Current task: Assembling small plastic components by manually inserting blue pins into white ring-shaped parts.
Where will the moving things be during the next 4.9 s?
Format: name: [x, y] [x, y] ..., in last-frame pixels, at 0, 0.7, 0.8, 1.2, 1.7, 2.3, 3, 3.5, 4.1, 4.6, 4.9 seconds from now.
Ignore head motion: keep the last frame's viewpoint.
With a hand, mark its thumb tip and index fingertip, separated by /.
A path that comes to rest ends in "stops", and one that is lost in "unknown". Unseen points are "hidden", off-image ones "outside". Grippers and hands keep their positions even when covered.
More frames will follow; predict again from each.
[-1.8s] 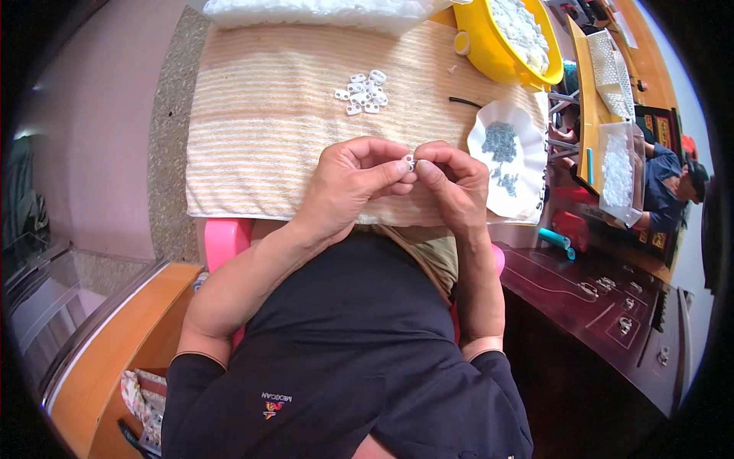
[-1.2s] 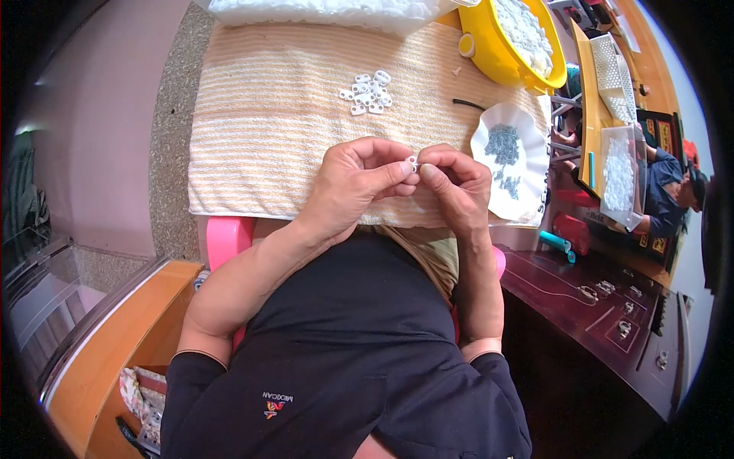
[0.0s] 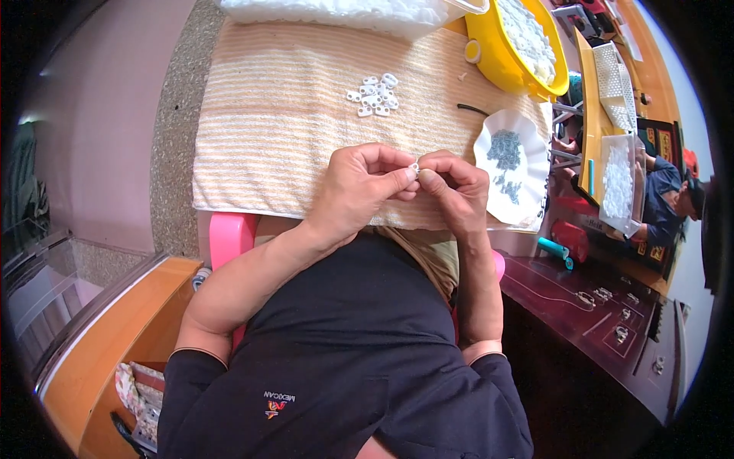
small white plastic ring insert: [414, 169] [414, 166] [413, 166] [414, 168] [415, 167] [407, 157] [405, 150] [404, 148] stops
white oval plastic housing: [390, 80] [390, 80] [390, 80] [390, 80] [390, 80] [390, 80] [394, 90] [418, 95] [420, 139] stops
tiny blue-grey pin: [419, 171] [420, 167] [420, 167] [420, 168] [421, 168] [415, 156] [413, 149] [412, 146] hidden hidden hidden
left hand: [412, 170]/[414, 162] [411, 167]/[414, 157] [411, 168]/[414, 158] [412, 168]/[413, 161] [412, 168]/[415, 164] [405, 157]/[407, 150] [402, 150]/[402, 143] [400, 149]/[400, 143] [396, 147]/[397, 142] stops
right hand: [423, 173]/[421, 170] [428, 168]/[421, 164] [426, 167]/[421, 164] [426, 167]/[421, 166] [428, 169]/[422, 164] [441, 124]/[436, 119] [401, 96]/[402, 84] [419, 105]/[423, 88] [421, 149]/[417, 128] [419, 155]/[415, 134] [421, 154]/[416, 136]

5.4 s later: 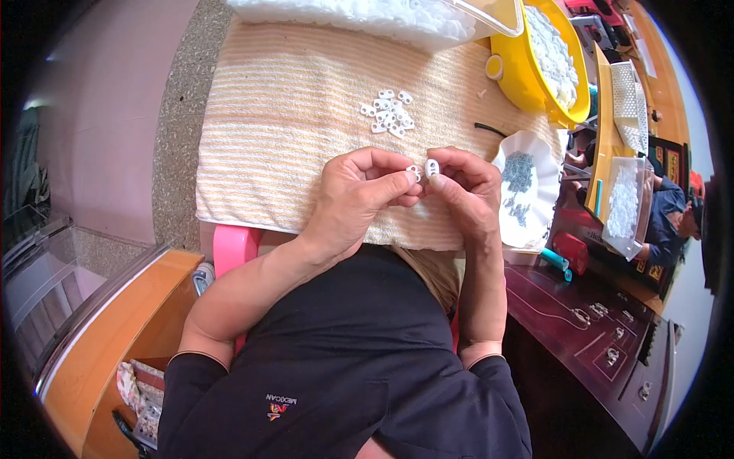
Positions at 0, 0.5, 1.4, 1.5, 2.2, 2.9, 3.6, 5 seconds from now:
small white plastic ring insert: [414, 173] [414, 175] [417, 175] [417, 175] [424, 180] [424, 190] [437, 175] hidden
white oval plastic housing: [432, 169] [431, 169] [427, 173] [427, 173] [434, 180] [431, 192] [450, 177] hidden
left hand: [408, 174]/[411, 164] [409, 174]/[412, 166] [413, 176]/[415, 168] [414, 176]/[415, 168] [419, 180]/[416, 179] [418, 189]/[412, 192] [415, 171]/[412, 178] [421, 174]/[419, 178]
right hand: [434, 178]/[429, 156] [433, 180]/[429, 157] [431, 185]/[424, 159] [431, 184]/[424, 159] [438, 194]/[428, 161] [428, 203]/[425, 176] [446, 182]/[451, 170] [413, 103]/[411, 92]

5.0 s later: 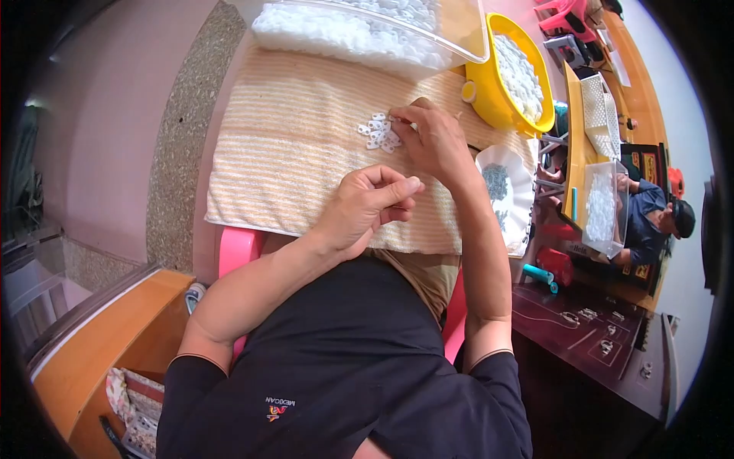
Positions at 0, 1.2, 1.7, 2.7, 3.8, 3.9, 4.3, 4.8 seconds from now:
small white plastic ring insert: [392, 118] [427, 198] [427, 200] [423, 201] stops
left hand: [410, 181]/[408, 186] [414, 196]/[418, 188] stops
right hand: [401, 125]/[399, 117] [448, 209]/[450, 192] [500, 206]/[502, 196] [506, 207]/[503, 197] [430, 199]/[425, 196] [430, 199]/[425, 196] [428, 200]/[424, 197] [426, 200]/[420, 200]

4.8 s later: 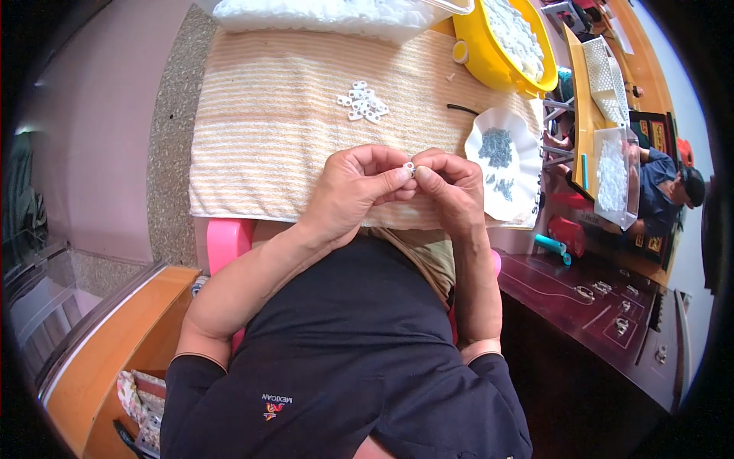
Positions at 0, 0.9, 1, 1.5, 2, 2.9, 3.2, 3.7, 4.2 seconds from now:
small white plastic ring insert: [408, 169] [404, 163] [405, 163] [402, 157] [401, 152] [396, 151] [397, 151] [399, 148] [405, 147]
tiny blue-grey pin: [414, 171] [411, 165] [411, 165] [410, 157] [410, 152] [405, 151] hidden hidden hidden
left hand: [405, 171]/[407, 162] [401, 163]/[402, 158] [401, 163]/[402, 158] [398, 158]/[398, 149] [395, 156]/[396, 143] [390, 154]/[390, 145] [393, 154]/[392, 145] [393, 148]/[393, 142] [399, 150]/[399, 146]
right hand: [420, 171]/[414, 172] [419, 165]/[413, 161] [418, 166]/[413, 160] [427, 142]/[419, 137] [386, 111]/[387, 98] [398, 91]/[398, 80] [463, 53]/[462, 47] outside [292, 20]/outside

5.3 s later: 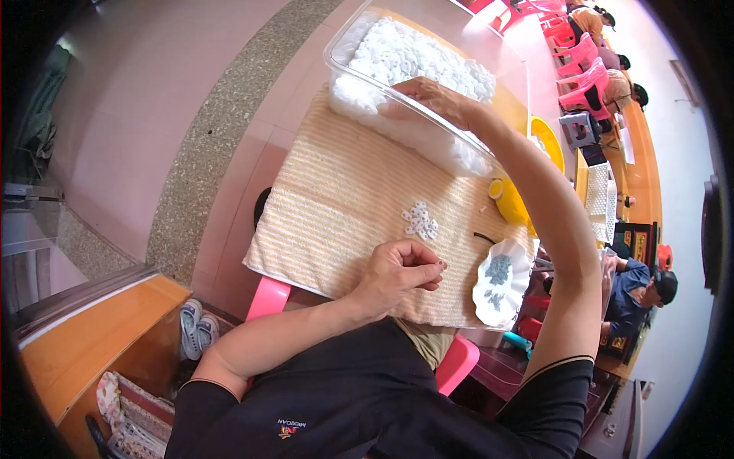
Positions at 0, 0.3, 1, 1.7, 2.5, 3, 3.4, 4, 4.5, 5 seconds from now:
small white plastic ring insert: [443, 265] [442, 264] [447, 271] [446, 282] [444, 277] [444, 278] [444, 279] [444, 274] [446, 271] [447, 268]
handful of white oval plastic housings: [397, 108] [415, 97] [489, 72] [424, 200] [418, 214] stops
handful of white oval plastic housings: hidden hidden hidden hidden hidden hidden hidden hidden [421, 125] [455, 109]
white oval plastic housing: hidden hidden hidden hidden [469, 285] [462, 270] [455, 257] hidden hidden hidden
left hand: [439, 267]/[438, 265] [440, 267]/[438, 264] [443, 274]/[442, 271] [445, 283]/[444, 280] [441, 278]/[439, 275] unknown
right hand: [383, 113]/[381, 105] [394, 101]/[391, 95] [465, 50]/[468, 64] [413, 201]/[417, 193] [466, 250]/[472, 235] [467, 287]/[469, 275] [458, 261]/[464, 248] [456, 117]/[453, 98] [412, 131]/[406, 121] [433, 99]/[434, 97]

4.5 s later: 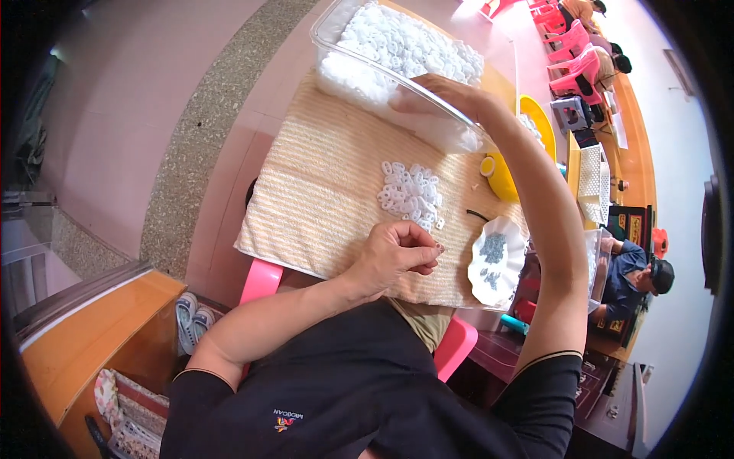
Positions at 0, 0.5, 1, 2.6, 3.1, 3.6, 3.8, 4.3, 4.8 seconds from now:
handful of white oval plastic housings: [407, 100] [436, 82] [493, 77] [417, 191] stops
white oval plastic housing: hidden hidden hidden [350, 174] [349, 175] [397, 170] [451, 193] [461, 243] [435, 248]
right hand: [400, 109]/[393, 101] [420, 78]/[421, 76] [473, 65]/[470, 74] [416, 192]/[417, 178] [355, 177]/[353, 165] [402, 179]/[401, 167] [453, 196]/[449, 187] [466, 244]/[462, 234] [440, 259]/[438, 249]

